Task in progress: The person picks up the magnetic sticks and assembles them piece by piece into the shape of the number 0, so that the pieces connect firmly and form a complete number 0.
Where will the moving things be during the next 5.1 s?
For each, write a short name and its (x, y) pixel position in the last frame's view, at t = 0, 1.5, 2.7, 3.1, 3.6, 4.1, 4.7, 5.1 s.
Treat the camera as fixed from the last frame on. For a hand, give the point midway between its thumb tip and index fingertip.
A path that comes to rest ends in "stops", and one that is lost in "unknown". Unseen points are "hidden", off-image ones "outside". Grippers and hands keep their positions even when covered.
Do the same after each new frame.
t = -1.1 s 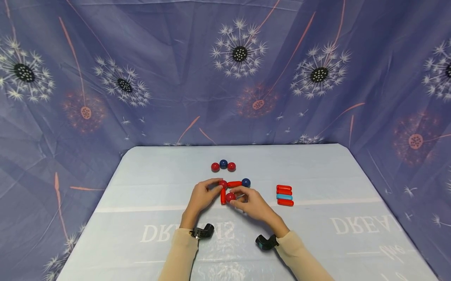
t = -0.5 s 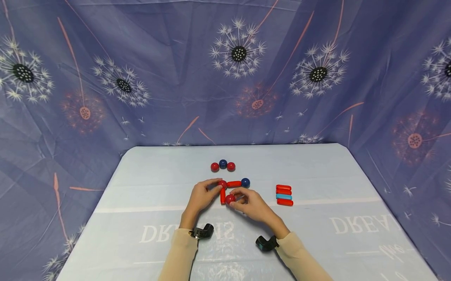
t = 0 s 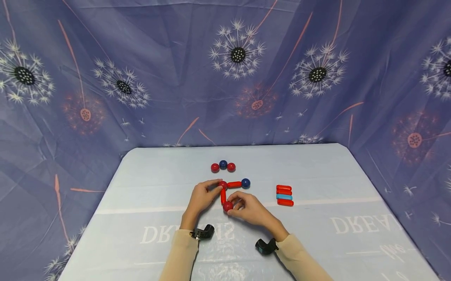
left hand: (222, 185) (223, 185) (223, 186) (223, 185) (219, 189) (225, 205) (228, 205) (228, 202)
right hand: (228, 210) (223, 212) (225, 211) (225, 211) (227, 210) (228, 206) (268, 189) (292, 183)

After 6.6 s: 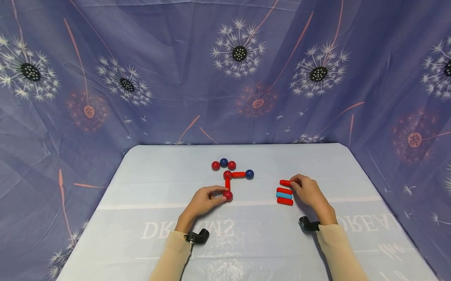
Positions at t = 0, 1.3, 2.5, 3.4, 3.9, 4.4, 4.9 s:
red magnetic stick: (287, 183) (252, 191) (241, 196) (240, 199) (238, 203) (235, 206) (233, 207)
right hand: (292, 184) (255, 192) (245, 198) (245, 202) (242, 209) (238, 212) (235, 213)

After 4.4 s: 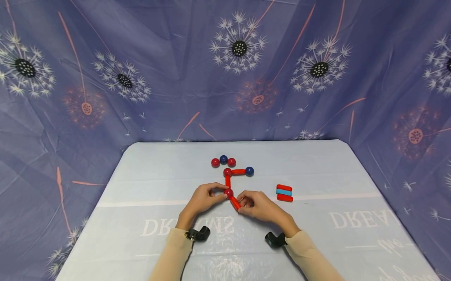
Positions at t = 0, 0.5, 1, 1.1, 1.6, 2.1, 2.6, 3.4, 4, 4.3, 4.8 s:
right hand: (238, 209) (235, 210) (233, 211) (232, 211) (232, 211) (232, 211) (231, 211) (231, 210) (232, 196) (233, 181) (233, 164)

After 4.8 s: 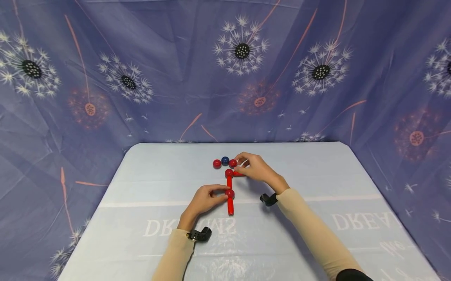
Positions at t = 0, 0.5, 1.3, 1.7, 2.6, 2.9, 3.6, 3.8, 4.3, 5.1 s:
red magnetic ball: (233, 163) (233, 163) (233, 164) (232, 163) (243, 164) (245, 172) (241, 194) (239, 202) (235, 214) (232, 221)
right hand: (235, 165) (235, 160) (234, 164) (232, 164) (243, 164) (245, 173) (242, 196) (239, 204) (234, 217) (232, 224)

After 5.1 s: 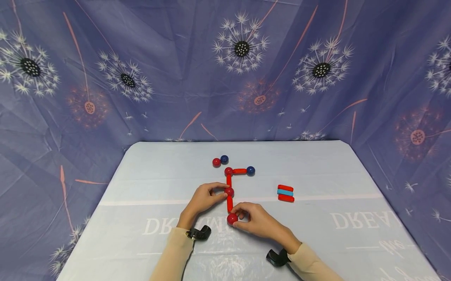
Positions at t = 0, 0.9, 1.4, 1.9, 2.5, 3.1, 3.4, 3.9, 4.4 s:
red magnetic ball: (232, 219) (230, 218) (229, 217) (230, 218) (230, 218) (230, 219) (230, 218) (231, 214) (233, 210)
left hand: (228, 193) (227, 193) (227, 193) (223, 200) (229, 222) (232, 223) (231, 221) (232, 217) (234, 213)
right hand: (232, 223) (230, 221) (230, 222) (231, 220) (260, 194) (292, 186) (291, 189) (291, 188) (285, 184)

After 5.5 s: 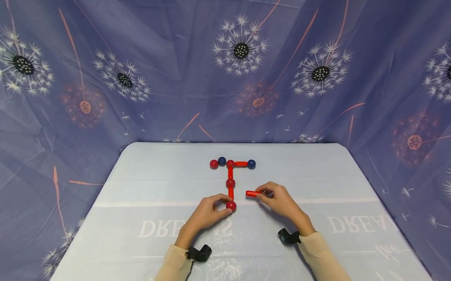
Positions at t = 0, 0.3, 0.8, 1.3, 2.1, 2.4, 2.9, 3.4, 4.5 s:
red magnetic stick: (253, 194) (248, 197) (245, 202) (244, 205) stops
right hand: (257, 196) (253, 199) (250, 204) (249, 205) (250, 208) (253, 202) (273, 190) (280, 192) (272, 185)

